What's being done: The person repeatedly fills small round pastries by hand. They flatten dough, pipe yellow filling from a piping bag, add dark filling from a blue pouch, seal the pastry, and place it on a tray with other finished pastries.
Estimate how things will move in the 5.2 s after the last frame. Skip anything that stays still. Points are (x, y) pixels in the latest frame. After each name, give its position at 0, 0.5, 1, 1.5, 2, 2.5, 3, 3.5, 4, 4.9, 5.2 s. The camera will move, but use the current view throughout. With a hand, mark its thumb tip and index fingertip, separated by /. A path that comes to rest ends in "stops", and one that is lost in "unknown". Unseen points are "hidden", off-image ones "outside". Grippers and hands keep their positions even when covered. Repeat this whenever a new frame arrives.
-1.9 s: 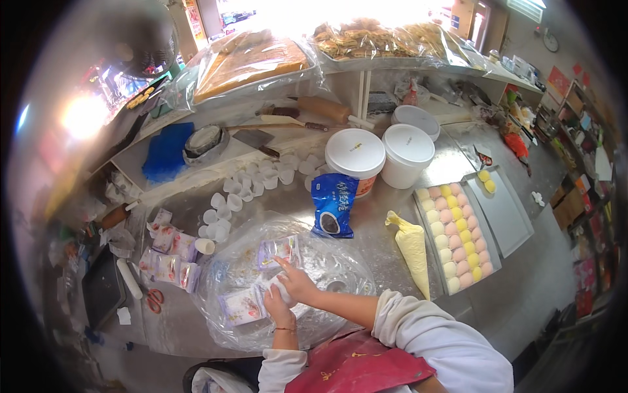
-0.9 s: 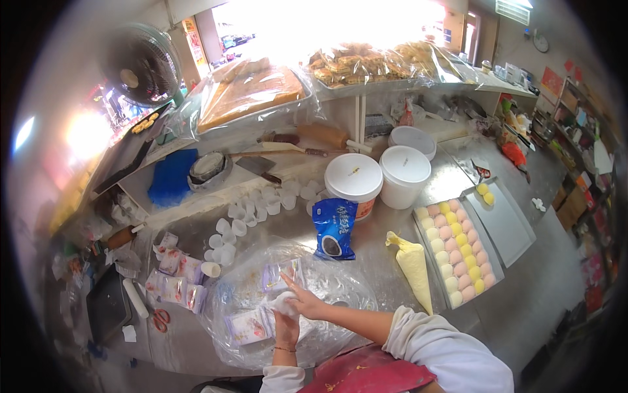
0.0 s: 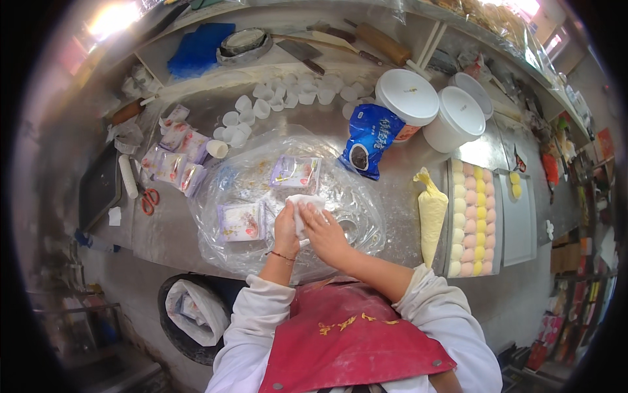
white dough wrapper / pastry: (305, 209) (316, 216) (323, 221) (327, 217) (331, 224) (350, 241) (352, 238) (347, 241) (345, 238) (345, 235) (340, 237)
left hand: (287, 200)/(300, 198) (316, 210)/(317, 208) (301, 211)/(319, 211) (277, 201)/(282, 204) (329, 213)/(329, 208) (334, 240)/(335, 233) (342, 242)/(340, 225) (338, 261)/(332, 231) (341, 255)/(335, 230) (334, 246)/(332, 234) (325, 248)/(326, 239)
right hand: (312, 232)/(301, 213) (317, 207)/(309, 215) (336, 201)/(322, 210) (367, 196)/(358, 199) (336, 230)/(327, 226) (361, 226)/(352, 230) (364, 230)/(363, 218) (360, 253)/(364, 221) (355, 243)/(350, 236) (341, 243)/(341, 244) (339, 245)/(339, 244)

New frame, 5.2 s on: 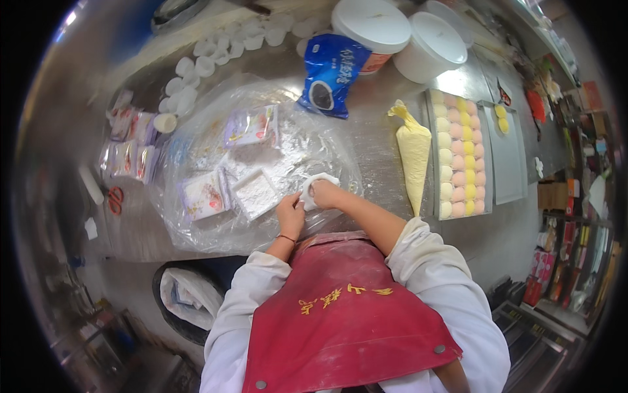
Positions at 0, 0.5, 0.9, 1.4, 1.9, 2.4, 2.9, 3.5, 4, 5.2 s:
yellow piping bag: (413, 150) (413, 150) (411, 148) (408, 164) (373, 140) (327, 159) (333, 163) (334, 161) (336, 156) (397, 164)
left hand: (301, 203)/(299, 193) (304, 223)/(306, 214) (327, 218)/(333, 212) (393, 144)/(388, 144) (337, 72)/(351, 109) (298, 124)/(314, 164) (318, 134)/(328, 135) (311, 127)/(324, 157) (309, 126)/(326, 153) (331, 70)/(327, 60)
right hand: (315, 197)/(314, 196) (396, 182)/(394, 173) (402, 179)/(429, 162) (403, 188)/(407, 174) (366, 185)/(373, 148) (298, 173)/(300, 144) (305, 150)/(303, 136) (307, 160)/(313, 130) (306, 158)/(316, 135) (398, 202)/(411, 185)

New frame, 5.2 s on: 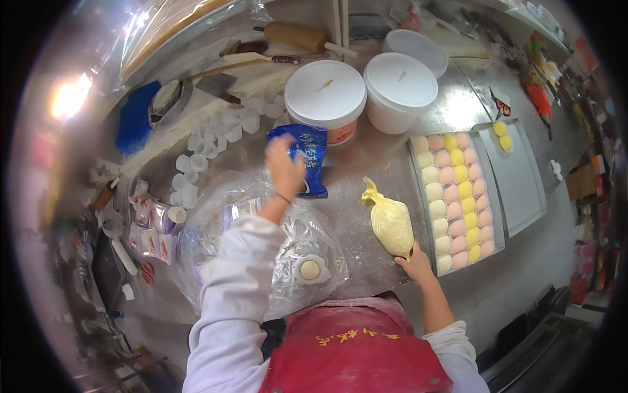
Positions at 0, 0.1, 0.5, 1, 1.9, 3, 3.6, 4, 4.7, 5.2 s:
blue pouch: (306, 159) (302, 161) (319, 160) (352, 227) (367, 265) (367, 264) (365, 264) (367, 262) (334, 205) (332, 145)
left hand: (299, 153)/(292, 145) (277, 134)/(272, 128) (295, 153)/(292, 155) (303, 243)/(303, 249) (341, 289)/(341, 274) (340, 289)/(344, 271) (337, 288)/(340, 268) (336, 287)/(339, 269) (326, 246)/(315, 201) (298, 172)/(287, 150)
right hand: (397, 261)/(411, 240) (401, 259)/(419, 235) (381, 255)/(390, 235) (382, 235)/(364, 226) (385, 275)/(401, 260) (383, 274)/(404, 256) (382, 271)/(401, 255) (384, 271)/(401, 256) (367, 218)/(340, 211) (348, 191)/(342, 190)

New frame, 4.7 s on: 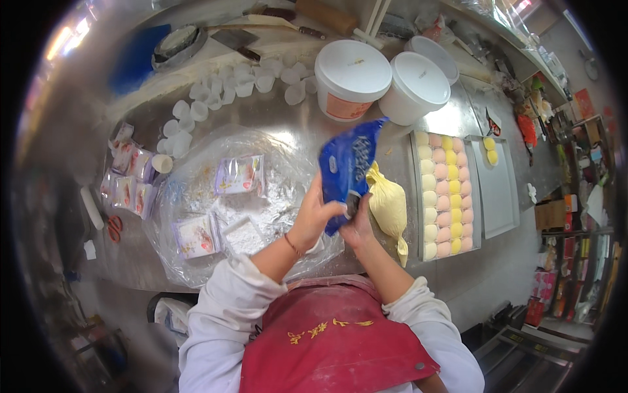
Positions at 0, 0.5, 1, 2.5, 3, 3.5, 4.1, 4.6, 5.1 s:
blue pouch: (348, 172) (348, 117) stops
left hand: (342, 207)/(334, 163) (318, 134)/(307, 112) (294, 237)/(298, 226) (299, 238)/(300, 236) (293, 234)/(290, 229) (297, 233)/(299, 227) (291, 240)/(301, 238) (296, 239)/(304, 235) (303, 239)/(298, 235)
right hand: (371, 193)/(343, 183) (349, 167)/(342, 166) (323, 246)/(323, 242) (301, 235)/(307, 232) (310, 233)/(316, 223) (305, 227)/(307, 222) (316, 242)/(317, 233) (310, 247)/(311, 243) (307, 224)/(309, 215)

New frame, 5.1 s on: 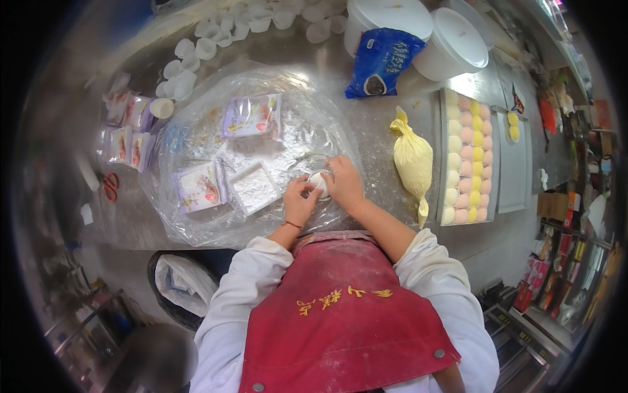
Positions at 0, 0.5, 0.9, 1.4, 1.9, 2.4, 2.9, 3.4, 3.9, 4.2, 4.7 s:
white dough wrapper / pastry: (319, 185) (319, 184) (319, 184) (319, 184) (319, 184) (319, 184) (321, 186) (309, 186) (295, 185) (280, 195) (256, 212)
small round metal mold: (320, 181) (320, 181) (320, 181) (320, 181) (320, 181) (320, 181) (321, 185) (310, 185) (298, 184) (293, 204) (302, 176)
translucent plastic pastry cup: hidden hidden hidden (257, 22) (241, 39) (328, 213) (322, 189) (309, 187) (294, 185) (282, 206) (258, 215)
left hand: (318, 190)/(313, 184) (308, 198)/(302, 190) (304, 202)/(299, 195) (297, 187)/(294, 182) (279, 171)/(276, 164) (316, 203)/(318, 207) (307, 179)/(302, 177) (321, 176)/(322, 170) (280, 167)/(296, 155) (276, 177)/(292, 165) (247, 191)/(259, 172)
right hand: (324, 173)/(328, 164) (306, 184)/(298, 159) (316, 72)/(312, 60) (275, 37)/(266, 28) (252, 53)/(256, 49) (334, 202)/(333, 205) (333, 174)/(338, 177) (326, 176)/(324, 178) (302, 185)/(304, 169) (292, 221)/(291, 187) (295, 180)/(303, 167)

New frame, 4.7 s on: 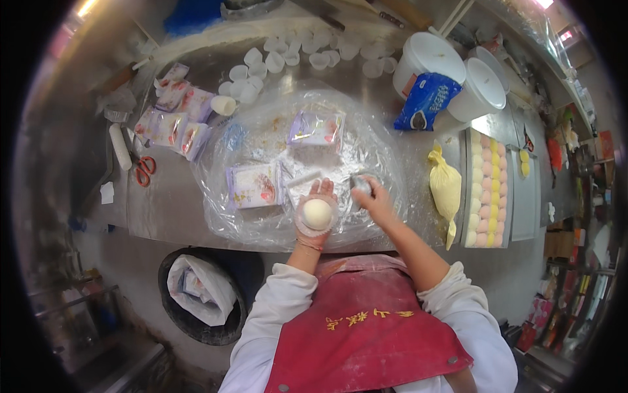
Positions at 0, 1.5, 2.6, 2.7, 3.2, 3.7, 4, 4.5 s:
white dough wrapper / pastry: (316, 213) (515, 189) (503, 154) (503, 154) (515, 151) hidden hidden hidden
small round metal mold: (361, 186) (346, 191) (346, 191) (346, 191) (346, 191) (345, 192) (348, 197) hidden
translucent plastic pastry cup: (316, 217) (513, 190) (503, 155) (503, 155) (516, 152) hidden hidden hidden
left hand: (303, 196)/(316, 181) (498, 190)/(504, 195) (497, 167)/(496, 167) (494, 180)/(491, 179) (320, 198)/(318, 192) (301, 199)/(298, 192) (305, 189)/(305, 179) (296, 180)/(284, 169)
right hand: (352, 190)/(355, 182) (501, 201)/(505, 180) (499, 159)/(496, 145) (500, 158)/(498, 144) (494, 163)/(499, 146) (353, 208)/(349, 201) (354, 197)/(347, 178) (328, 172)/(323, 180)

